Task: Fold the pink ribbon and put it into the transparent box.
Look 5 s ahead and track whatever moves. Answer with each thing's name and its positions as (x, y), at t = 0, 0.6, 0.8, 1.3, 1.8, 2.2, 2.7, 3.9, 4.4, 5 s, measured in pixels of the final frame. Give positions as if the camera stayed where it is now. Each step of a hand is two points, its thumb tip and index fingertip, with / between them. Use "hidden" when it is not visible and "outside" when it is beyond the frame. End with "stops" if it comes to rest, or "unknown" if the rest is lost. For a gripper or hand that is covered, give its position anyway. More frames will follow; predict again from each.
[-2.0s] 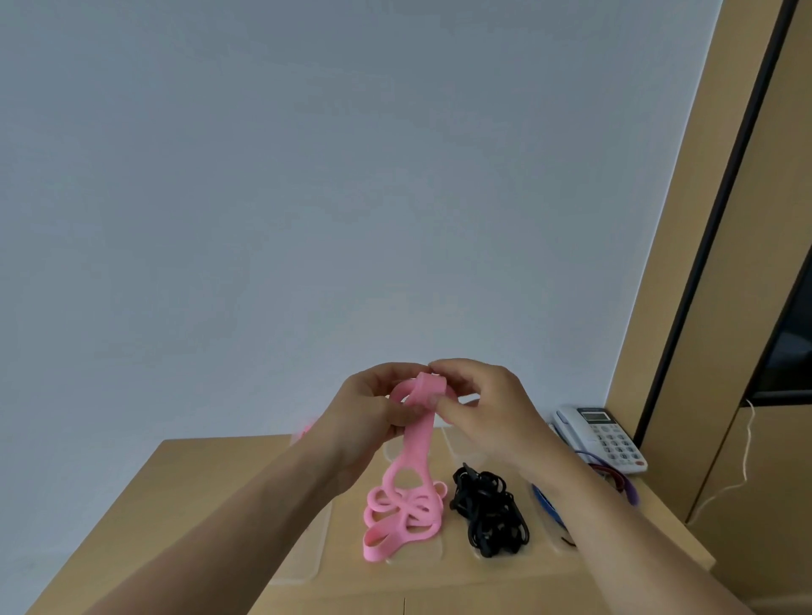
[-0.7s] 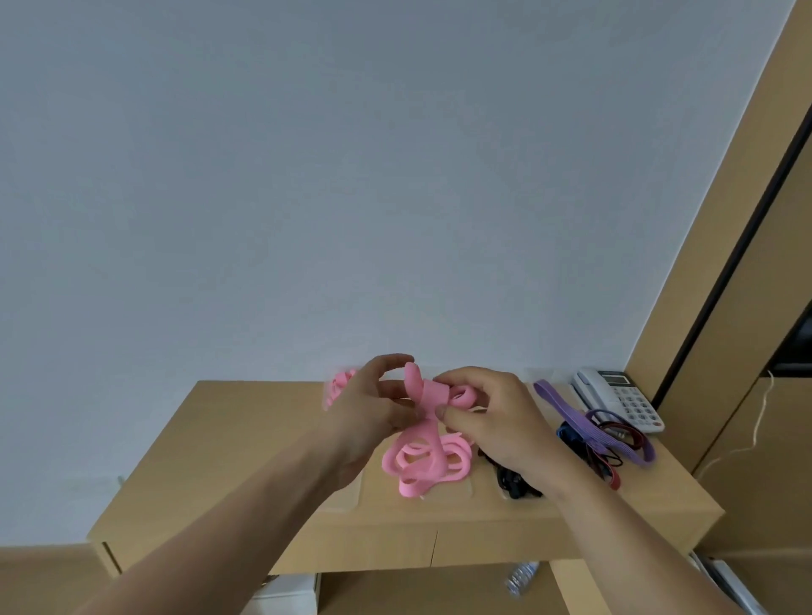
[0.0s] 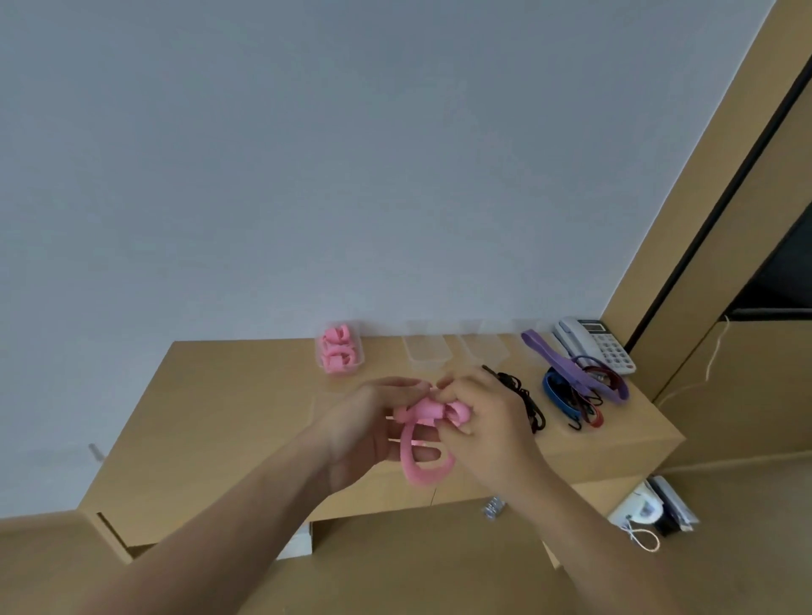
pink figure-eight elastic band: (429, 425) (404, 424) (397, 411) (424, 360) (449, 352) (440, 346) (415, 338) (415, 335) (411, 333) (413, 341)
left hand: (431, 391)/(441, 399) (395, 418)/(406, 387) (391, 400)/(395, 379) (424, 348)/(419, 360) (443, 353)/(439, 350) (435, 343)/(437, 344) (414, 333)/(413, 337) (406, 346)/(400, 340) (401, 343)/(395, 338) (400, 341)/(393, 333)
right hand: (446, 418)/(435, 403) (405, 437)/(407, 388) (402, 421)/(404, 381) (421, 368)/(426, 352) (451, 350)/(451, 341) (443, 343)/(435, 333) (418, 355)/(414, 327) (421, 335)/(423, 335) (412, 341)/(419, 332) (434, 352)/(437, 345)

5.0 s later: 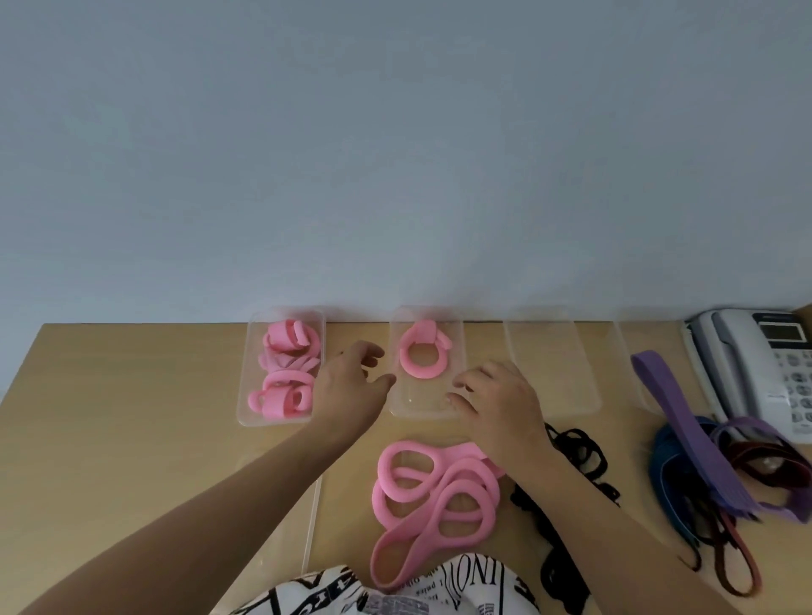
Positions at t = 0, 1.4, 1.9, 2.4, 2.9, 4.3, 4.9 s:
pink figure-eight elastic band: (438, 522) (376, 606) outside outside outside outside outside
left hand: (390, 374)/(381, 353) outside outside outside outside outside outside
right hand: (451, 403)/(460, 390) (426, 585)/(407, 560) unknown

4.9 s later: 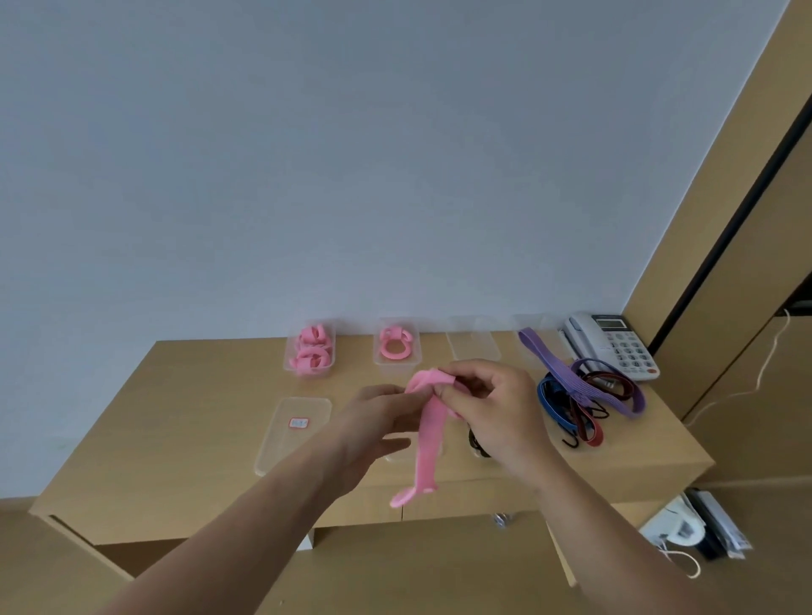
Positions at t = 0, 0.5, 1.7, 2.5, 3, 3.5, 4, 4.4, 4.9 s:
pink figure-eight elastic band: (429, 425) (434, 450) (409, 438) (412, 455) (409, 432) (387, 426) (389, 414) (367, 428) (277, 445)
left hand: (435, 394)/(433, 408) (443, 387)/(453, 409) (399, 430)/(422, 416) (414, 445)/(427, 407) (429, 417)/(433, 427) (404, 398)/(415, 411) (394, 413)/(411, 390) (380, 395)/(399, 423) (306, 444)/(328, 422)
right hand: (438, 385)/(431, 373) (447, 399)/(444, 380) (421, 408)/(418, 392) (427, 415)/(425, 392) (434, 403)/(430, 384) (411, 414)/(402, 400) (404, 392)/(402, 374) (388, 405)/(386, 387) (308, 447)/(299, 438)

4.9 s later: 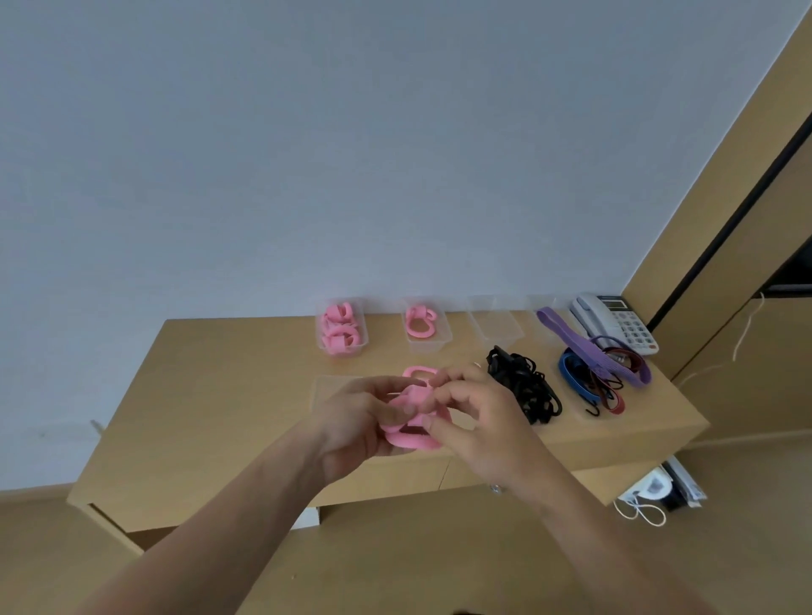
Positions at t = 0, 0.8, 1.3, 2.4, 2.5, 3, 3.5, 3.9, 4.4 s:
pink figure-eight elastic band: (415, 416) (413, 357) (421, 343) (416, 332) (416, 329) (417, 329) (425, 313) stops
pink figure-eight elastic band: (420, 373) (420, 373) (420, 373) (420, 373) (420, 373) (420, 373) (420, 373) (434, 384) (436, 383)
left hand: (415, 417)/(432, 395) (408, 340)/(411, 341) (432, 320)/(428, 328) (410, 342)/(407, 335) (410, 341)/(409, 334) (415, 337)/(408, 331) (414, 326)/(407, 321) (411, 346)/(408, 338) (399, 359)/(397, 352)
right hand: (424, 419)/(419, 410) (424, 353)/(420, 340) (431, 336)/(426, 320) (429, 324)/(424, 319) (430, 322)/(426, 323) (425, 332)/(415, 322) (440, 319)/(440, 313) (447, 370)/(442, 369) (457, 373)/(455, 374)

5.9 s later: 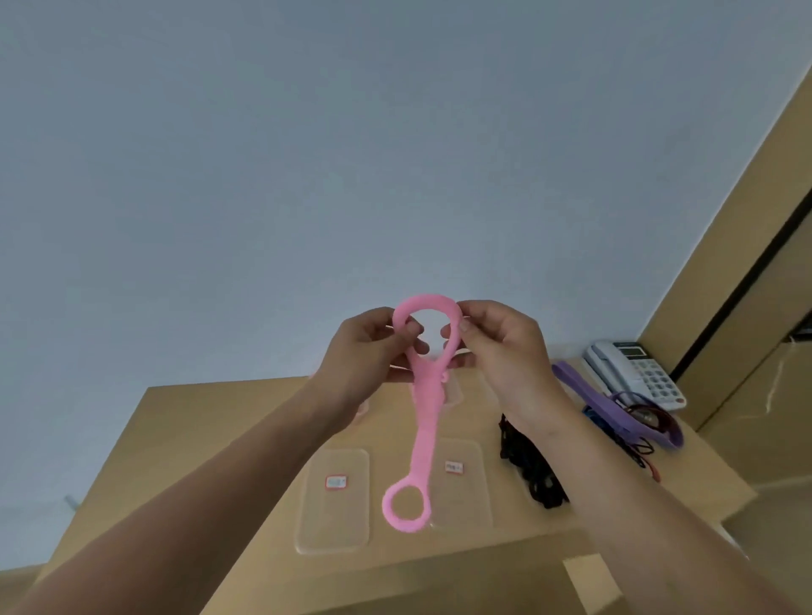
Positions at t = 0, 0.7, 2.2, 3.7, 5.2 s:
pink figure-eight elastic band: (426, 408) (438, 456) (542, 457) (518, 468) (501, 470)
left hand: (413, 328)/(418, 336) (427, 393)/(448, 403) (539, 411)/(544, 417) (522, 413)/(521, 415) (509, 454)/(529, 446)
right hand: (460, 322)/(446, 312) (463, 388)/(440, 377) (562, 433)/(550, 422) (525, 419)/(518, 411) (517, 459)/(515, 445)

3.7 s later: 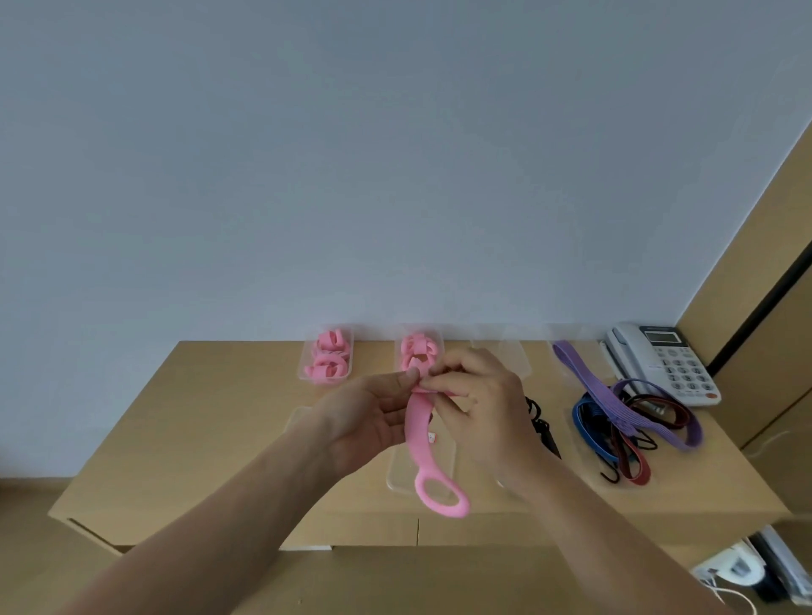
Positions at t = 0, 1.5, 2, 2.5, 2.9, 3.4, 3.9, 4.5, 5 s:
pink figure-eight elastic band: (422, 434) (399, 433) (408, 432) (450, 444) (456, 440) (446, 441) (413, 407) (359, 427) (351, 446)
left hand: (424, 379)/(435, 383) (403, 417)/(426, 412) (416, 431)/(419, 377) (443, 410)/(456, 412) (450, 416)/(454, 398) (445, 418)/(446, 394) (414, 412)/(415, 385) (356, 408)/(378, 411) (330, 459)/(362, 440)
right hand: (435, 386)/(420, 377) (416, 424)/(409, 409) (421, 412)/(414, 389) (451, 407)/(447, 378) (465, 416)/(457, 392) (458, 421)/(447, 408) (418, 398)/(419, 373) (365, 429)/(346, 416) (348, 479)/(348, 446)

